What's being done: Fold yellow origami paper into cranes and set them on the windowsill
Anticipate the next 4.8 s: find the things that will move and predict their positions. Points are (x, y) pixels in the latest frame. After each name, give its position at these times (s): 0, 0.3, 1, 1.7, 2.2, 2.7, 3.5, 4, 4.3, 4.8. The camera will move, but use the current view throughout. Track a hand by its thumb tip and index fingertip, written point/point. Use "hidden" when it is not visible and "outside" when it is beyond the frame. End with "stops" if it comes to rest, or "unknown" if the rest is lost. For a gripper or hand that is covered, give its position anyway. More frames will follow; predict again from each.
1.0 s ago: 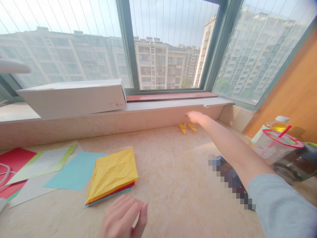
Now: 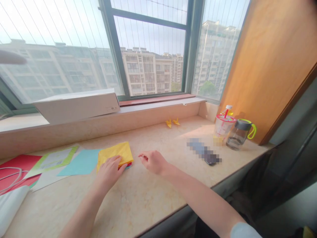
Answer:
yellow origami paper sheet: (115, 154) (115, 157) (134, 160) (134, 155) (135, 158) (134, 158) (134, 156) (136, 159) (135, 158) (136, 162)
left hand: (126, 163)/(124, 161) (127, 162)/(124, 169) (135, 164)/(138, 157) (125, 156)/(123, 154) (122, 156)/(122, 154) (129, 158)/(124, 150) (131, 158)/(133, 155) (135, 160)/(137, 159) (134, 158)/(137, 159) (135, 160)/(138, 164)
right hand: (141, 158)/(137, 157) (143, 158)/(138, 157) (144, 152)/(146, 140) (144, 153)/(142, 146) (149, 149)/(148, 148) (151, 151)/(147, 154) (142, 152)/(142, 153) (141, 153)/(141, 155) (139, 157)/(139, 156) (143, 151)/(139, 155)

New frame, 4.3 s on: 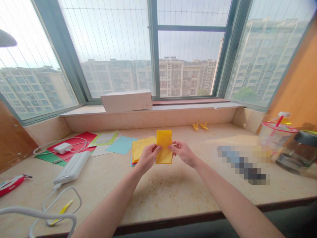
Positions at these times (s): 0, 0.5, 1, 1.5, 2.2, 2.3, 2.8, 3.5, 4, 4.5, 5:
yellow origami paper sheet: (164, 147) (165, 150) (168, 153) (164, 147) (160, 142) (160, 143) (162, 141) (164, 152) (164, 147) stops
left hand: (164, 147)/(165, 149) (164, 148)/(166, 153) (166, 152)/(165, 158) (163, 146)/(164, 151) (157, 143)/(158, 148) (157, 143)/(158, 148) (162, 145)/(161, 148) (161, 145)/(163, 147) (166, 148)/(164, 149) (164, 145)/(163, 151) (162, 144)/(162, 151)
right hand: (168, 147)/(167, 147) (172, 142)/(168, 146) (175, 138)/(172, 144) (168, 147)/(166, 148) (164, 152)/(164, 156) (164, 153)/(163, 156) (165, 149)/(165, 154) (170, 149)/(168, 149) (169, 148)/(166, 142) (169, 144)/(169, 151) (167, 146)/(167, 152)

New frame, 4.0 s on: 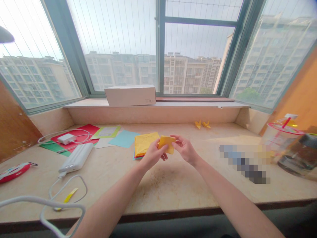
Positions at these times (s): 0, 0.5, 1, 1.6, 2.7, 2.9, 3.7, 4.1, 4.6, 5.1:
yellow origami paper sheet: (167, 143) (167, 143) (167, 142) (167, 140) (167, 142) (167, 142) (167, 139) (169, 146) (165, 138) (163, 135)
left hand: (169, 143)/(167, 144) (167, 141)/(166, 147) (165, 139)/(165, 146) (165, 140)/(164, 146) (171, 147)/(167, 137) (169, 143)/(169, 138) (163, 139)/(164, 139) (162, 142)/(160, 134) (162, 140)/(161, 140) (161, 139)/(158, 137)
right hand: (172, 144)/(169, 137) (172, 139)/(172, 147) (171, 141)/(170, 147) (170, 141)/(167, 147) (170, 145)/(167, 143) (171, 144)/(168, 143) (179, 135)/(178, 135) (178, 137)/(175, 137) (181, 138)/(176, 132) (172, 147)/(168, 140)

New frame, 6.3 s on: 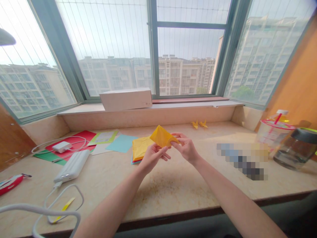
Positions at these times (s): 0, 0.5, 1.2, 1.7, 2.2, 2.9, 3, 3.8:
yellow origami paper sheet: (162, 137) (159, 138) (159, 137) (159, 135) (163, 140) (168, 144) (166, 142) (162, 147)
left hand: (168, 147)/(169, 146) (166, 144)/(167, 144) (166, 143)/(168, 145) (163, 142)/(165, 142) (166, 146)/(168, 150) (163, 141)/(162, 137) (162, 139)/(162, 136) (164, 151)/(167, 151)
right hand: (171, 142)/(169, 144) (172, 139)/(168, 141) (172, 139)/(173, 134) (173, 138)/(173, 145) (172, 141)/(171, 143) (170, 150)/(168, 141) (169, 153)/(166, 146) (168, 147)/(169, 147)

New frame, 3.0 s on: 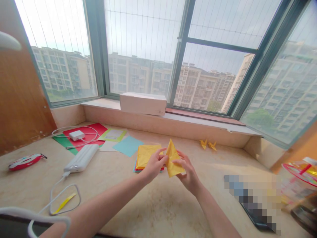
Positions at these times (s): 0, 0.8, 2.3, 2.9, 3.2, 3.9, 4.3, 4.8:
yellow origami paper sheet: (173, 159) (168, 163) (165, 169) (167, 170) (169, 170) (164, 168) (165, 169) (161, 170)
left hand: (170, 156)/(170, 152) (170, 170)/(173, 169) (167, 166)/(167, 167) (170, 172)/(169, 170) (171, 173)/(169, 169) (167, 174)/(167, 158) (166, 169)/(167, 160) (167, 171)/(168, 160)
right hand: (174, 171)/(173, 164) (175, 165)/(175, 165) (167, 174)/(166, 164) (170, 170)/(168, 162) (171, 169)/(170, 161) (170, 173)/(168, 163) (172, 172)/(169, 166) (164, 180)/(163, 166)

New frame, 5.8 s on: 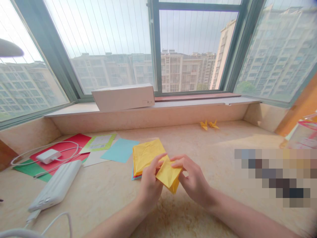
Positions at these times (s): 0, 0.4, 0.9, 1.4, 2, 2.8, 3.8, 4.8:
yellow origami paper sheet: (169, 175) (177, 167) (169, 164) (171, 169) (168, 157) (168, 159) (175, 158) (179, 171)
left hand: (171, 169)/(169, 157) (170, 173)/(174, 161) (166, 161)/(159, 151) (170, 163)/(167, 164) (167, 159)/(167, 160) (161, 157)/(161, 168) (172, 166)/(173, 170) (176, 170)/(174, 180)
right hand: (176, 171)/(172, 169) (181, 162)/(179, 163) (177, 159)/(172, 153) (176, 158)/(175, 162) (174, 159)/(177, 156) (174, 172)/(170, 168) (179, 157)/(177, 159) (176, 167)/(173, 157)

